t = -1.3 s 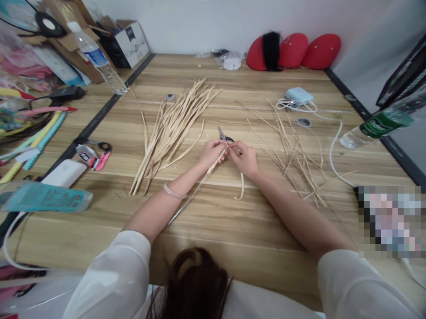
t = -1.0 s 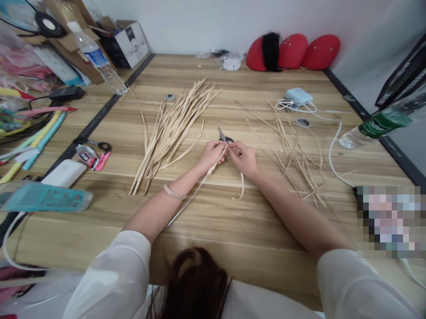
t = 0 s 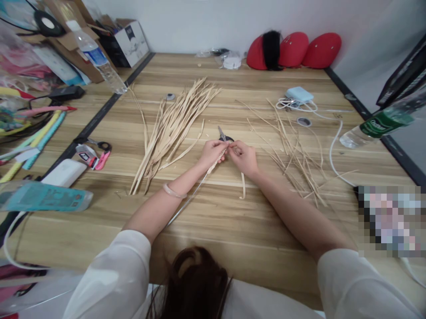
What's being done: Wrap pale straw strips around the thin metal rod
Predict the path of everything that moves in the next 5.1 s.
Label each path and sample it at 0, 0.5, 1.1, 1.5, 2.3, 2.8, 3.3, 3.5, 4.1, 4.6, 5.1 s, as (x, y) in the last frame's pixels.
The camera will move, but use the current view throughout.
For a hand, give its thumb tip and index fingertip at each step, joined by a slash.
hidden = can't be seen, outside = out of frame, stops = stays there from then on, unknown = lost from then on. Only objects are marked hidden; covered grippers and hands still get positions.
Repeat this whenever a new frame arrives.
thin metal rod with straw-wrapped end: (199, 183) (199, 184) (199, 183) (200, 184) (207, 186) (209, 185) (207, 185) (205, 184) (200, 184) stops
pale straw strip: (243, 176) (242, 175) (242, 175) (232, 175) (241, 176) (240, 176) (238, 176) (238, 174) (234, 173) (235, 172) (240, 171)
left hand: (229, 142)/(229, 149) (229, 142)/(228, 151) (228, 143)/(228, 151) (229, 144)/(230, 151) (237, 150)/(238, 158) (240, 150)/(239, 157) (237, 149)/(234, 155) (234, 146)/(233, 152) (228, 141)/(227, 148) (225, 146)/(228, 147) (227, 146)/(228, 142)
right hand: (230, 150)/(229, 151) (229, 150)/(228, 152) (228, 150)/(229, 152) (233, 139)/(234, 147) (231, 141)/(233, 155) (239, 134)/(242, 150) (236, 135)/(239, 150) (234, 137)/(236, 150) (227, 148)/(228, 146) (228, 147)/(229, 146) (230, 145)/(232, 146)

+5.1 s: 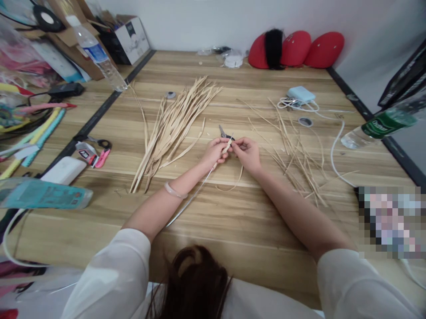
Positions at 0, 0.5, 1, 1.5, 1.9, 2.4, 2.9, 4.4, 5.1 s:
pale straw strip: (241, 170) (240, 169) (240, 170) (240, 170) (240, 170) (237, 167) (236, 166) (237, 143) (245, 138)
right hand: (231, 144)/(232, 145) (233, 144)/(231, 146) (232, 146)/(230, 146) (232, 147)/(230, 147) (232, 146)/(232, 147) (232, 146)/(231, 147) (231, 147)/(230, 148) (236, 142)/(239, 142) (246, 137)/(251, 135)

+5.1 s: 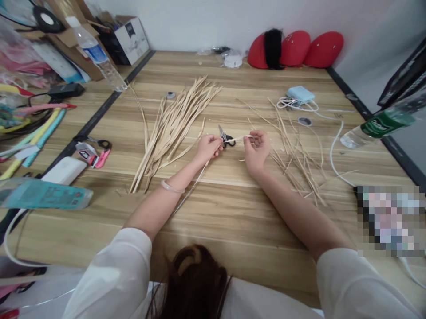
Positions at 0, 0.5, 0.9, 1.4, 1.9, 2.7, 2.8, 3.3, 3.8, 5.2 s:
pale straw strip: (244, 137) (239, 141) (237, 144) (237, 146) (238, 146) (240, 147) (240, 148) (238, 146) (238, 149) (237, 150)
left hand: (223, 140)/(222, 143) (223, 140)/(222, 143) (224, 140)/(222, 144) (224, 140)/(223, 144) (225, 142)/(224, 146) (233, 148)/(229, 153) (234, 149)/(230, 155) (232, 149)/(229, 154) (229, 149)/(228, 153) (221, 138)/(220, 139)
right hand: (246, 137)/(250, 135) (241, 139)/(239, 138) (236, 143)/(234, 142) (233, 145)/(229, 145) (235, 145)/(231, 145) (236, 146)/(233, 145) (236, 147)/(233, 145) (233, 145)/(234, 140) (232, 148)/(228, 144) (234, 147)/(229, 149)

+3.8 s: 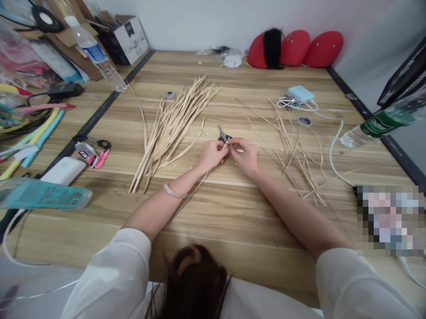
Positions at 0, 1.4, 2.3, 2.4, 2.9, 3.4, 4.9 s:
pale straw strip: (238, 149) (236, 150) (230, 157) (233, 155) (239, 158) (240, 156) (247, 156)
left hand: (229, 149)/(228, 153) (220, 138)/(219, 139) (222, 139)/(222, 140) (222, 140)/(223, 141) (225, 142)/(225, 143) stops

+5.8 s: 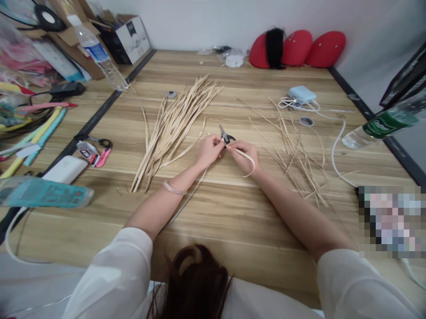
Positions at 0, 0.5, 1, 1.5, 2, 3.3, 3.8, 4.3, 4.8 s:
pale straw strip: (249, 157) (249, 157) (248, 158) (248, 158) (249, 157) (256, 146) (256, 138) (253, 137) (253, 137)
right hand: (228, 148)/(227, 152) (229, 146)/(230, 152) (229, 146)/(231, 153) (229, 146)/(232, 153) (231, 145)/(233, 151) (231, 145)/(231, 149) (232, 142)/(235, 144) stops

